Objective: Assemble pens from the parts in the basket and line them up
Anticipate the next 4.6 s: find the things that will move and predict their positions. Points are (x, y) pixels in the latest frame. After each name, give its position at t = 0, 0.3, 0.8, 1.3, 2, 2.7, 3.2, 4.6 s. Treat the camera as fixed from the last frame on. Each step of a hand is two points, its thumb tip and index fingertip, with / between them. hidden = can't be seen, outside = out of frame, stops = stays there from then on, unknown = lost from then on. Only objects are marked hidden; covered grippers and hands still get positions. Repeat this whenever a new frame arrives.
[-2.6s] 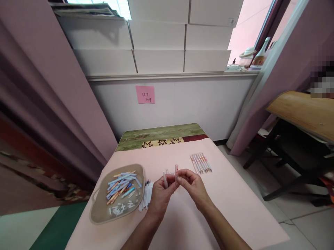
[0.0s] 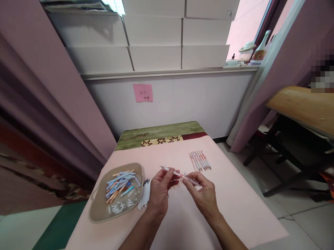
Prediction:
pink patterned pen barrel: (190, 180) (187, 178) (183, 177) (184, 180) (181, 180) (182, 180) (186, 178) (189, 159)
left hand: (173, 170)/(174, 170) (172, 169)/(173, 170) (171, 169)/(172, 169) (171, 169)/(172, 170) (171, 169)/(172, 170) (172, 171)/(174, 170) (167, 169)/(168, 169) (173, 221)/(179, 215)
right hand: (184, 180)/(187, 181) (184, 177)/(184, 185) (186, 178)/(186, 187) (181, 183)/(184, 181) (185, 181)/(182, 186) (184, 182)/(186, 190) (202, 172)/(189, 174) (193, 162)/(194, 162)

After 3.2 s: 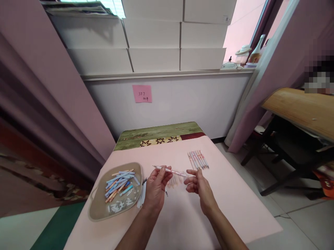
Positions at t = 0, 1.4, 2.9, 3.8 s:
pink patterned pen barrel: (184, 174) (188, 159) (190, 164) (190, 164)
translucent peach pen barrel: hidden hidden (162, 190) (168, 202)
left hand: (166, 167)/(167, 168) (171, 218)/(178, 212) (159, 189)/(160, 180) (170, 197)/(172, 198)
right hand: (199, 170)/(188, 173) (191, 161)/(192, 161) (167, 191)/(168, 191) (171, 205)/(172, 195)

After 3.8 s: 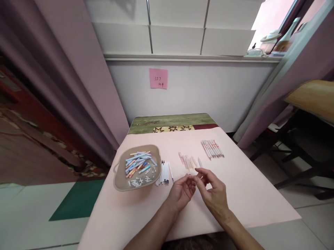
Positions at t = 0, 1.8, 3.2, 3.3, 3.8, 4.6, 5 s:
translucent peach pen barrel: (191, 178) hidden (187, 171) stops
right hand: (197, 179)/(197, 171) (153, 161)/(148, 164) (197, 177)/(194, 178) (197, 178)/(195, 179) (198, 177)/(196, 179) (191, 178)/(193, 178) (196, 173)/(196, 176)

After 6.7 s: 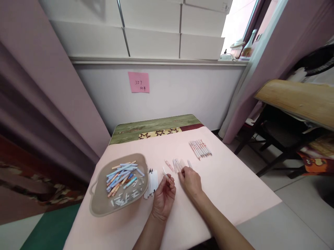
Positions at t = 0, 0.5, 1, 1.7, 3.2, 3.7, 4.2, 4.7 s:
translucent peach pen barrel: (168, 178) (169, 177) (169, 177) (173, 190) (171, 175) (171, 175) (172, 171) (180, 173)
white pen refill: (164, 172) (164, 172) (164, 172) (164, 172) (182, 182) (182, 183) (192, 178) (197, 173)
left hand: (167, 179)/(169, 175) (169, 179)/(171, 175) (171, 180)/(171, 176) (176, 197)/(178, 195) (175, 174)/(176, 175) (174, 175)/(175, 176) (177, 174)/(176, 173) (186, 177)/(186, 176)
right hand: (181, 173)/(183, 174) (189, 179)/(189, 180) (188, 177)/(189, 180) (171, 180)/(170, 181) (190, 185)/(188, 186) (190, 186)/(186, 184) (192, 185)/(194, 190) (193, 178)/(193, 180)

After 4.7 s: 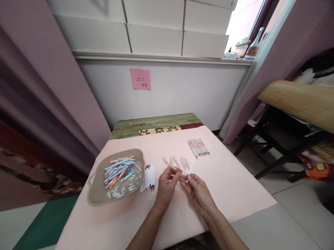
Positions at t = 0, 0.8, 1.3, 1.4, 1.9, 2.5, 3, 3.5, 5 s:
translucent peach pen barrel: (175, 169) (162, 168) (167, 169) (166, 170) (170, 169) (165, 170) (165, 171) (165, 172) (167, 173)
white pen refill: (190, 170) (212, 164) (198, 177) (196, 177) (186, 170) (179, 177) (178, 179) (176, 178) (175, 178)
left hand: (181, 174)/(180, 172) (165, 170)/(166, 167) (169, 173)/(170, 169) (171, 174)/(171, 170) (175, 174)/(174, 169) (165, 172)/(166, 169) (169, 173)/(170, 171) (170, 174)/(171, 173) (173, 175)/(173, 175)
right hand: (187, 175)/(187, 177) (210, 168)/(208, 167) (197, 174)/(195, 176) (196, 175)/(194, 177) (187, 176)/(187, 178) (184, 180)/(182, 179) (182, 180)/(182, 178) (184, 182)/(184, 182) (182, 181)/(182, 184)

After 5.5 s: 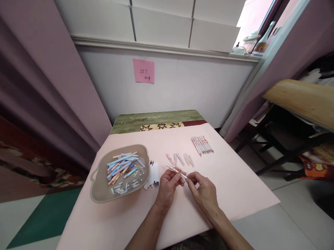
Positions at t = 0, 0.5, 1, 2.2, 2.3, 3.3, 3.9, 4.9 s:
white pen refill: (184, 177) (183, 177) (196, 183) hidden hidden (201, 184) stops
left hand: (180, 174)/(181, 172) (178, 172)/(178, 172) (174, 169)/(173, 169) (178, 171)/(178, 170) (177, 172)/(178, 170) unknown
right hand: (189, 179)/(189, 182) (189, 181)/(188, 183) (206, 188)/(205, 190) (185, 176)/(187, 178) (185, 176)/(187, 176) (166, 160)/(161, 157) (183, 170)/(183, 175) (189, 174)/(190, 177)

